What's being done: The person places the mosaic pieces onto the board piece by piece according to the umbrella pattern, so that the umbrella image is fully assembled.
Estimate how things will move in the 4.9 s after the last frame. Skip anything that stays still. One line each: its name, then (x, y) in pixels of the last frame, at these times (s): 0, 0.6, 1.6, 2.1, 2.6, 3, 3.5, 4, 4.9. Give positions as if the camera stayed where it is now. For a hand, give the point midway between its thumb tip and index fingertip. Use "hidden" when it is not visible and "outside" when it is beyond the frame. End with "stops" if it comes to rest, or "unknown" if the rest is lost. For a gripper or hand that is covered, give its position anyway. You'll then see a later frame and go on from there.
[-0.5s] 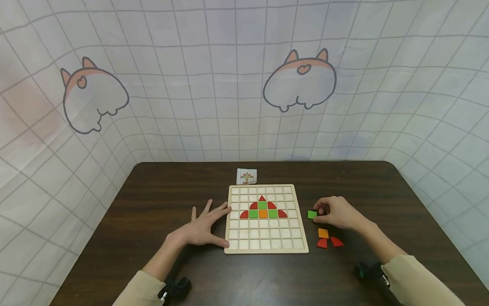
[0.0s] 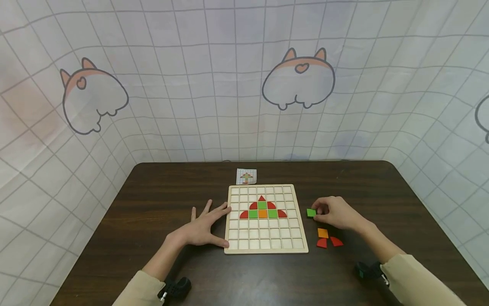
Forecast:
green square tile: (311, 212) (299, 210) (273, 218) (266, 221) stops
orange square tile: (322, 233) (322, 233) (322, 233) (322, 233) (322, 233) (322, 233) (322, 233) (322, 233) (321, 220)
right hand: (310, 212) (298, 209) (274, 217) (266, 220) (265, 222) (264, 222) (279, 217) (303, 218) (312, 216)

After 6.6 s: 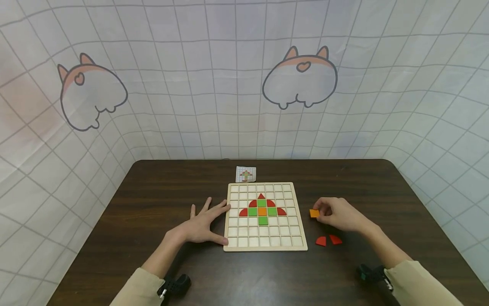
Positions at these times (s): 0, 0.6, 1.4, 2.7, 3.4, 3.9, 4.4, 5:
orange square tile: (314, 213) (295, 214) (278, 218) (265, 230) stops
right hand: (312, 213) (294, 213) (276, 217) (265, 228) (275, 223) (301, 225) (320, 231) (325, 233)

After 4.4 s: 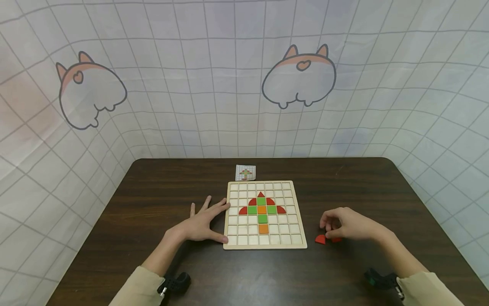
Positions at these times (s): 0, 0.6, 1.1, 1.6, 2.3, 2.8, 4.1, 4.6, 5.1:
red quarter-circle tile: (335, 239) (333, 234) (331, 229) (331, 229) (298, 229) (280, 236) (267, 239) stops
right hand: (319, 229) (325, 231) (324, 227) (323, 227) (294, 228) (275, 234) (265, 235) stops

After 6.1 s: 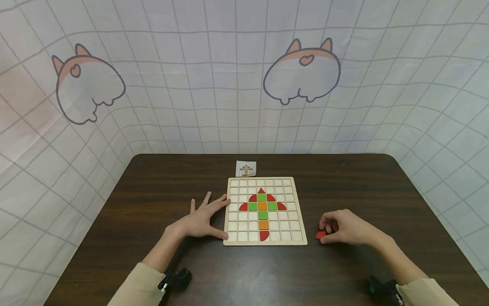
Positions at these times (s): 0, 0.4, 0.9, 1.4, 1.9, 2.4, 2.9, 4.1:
red quarter-circle tile: (321, 235) (318, 227) (318, 225) (316, 221) (312, 216) (293, 221) (277, 227) (254, 234)
right hand: (318, 232) (314, 223) (314, 225) (313, 221) (309, 217) (292, 222) (277, 226) (255, 234)

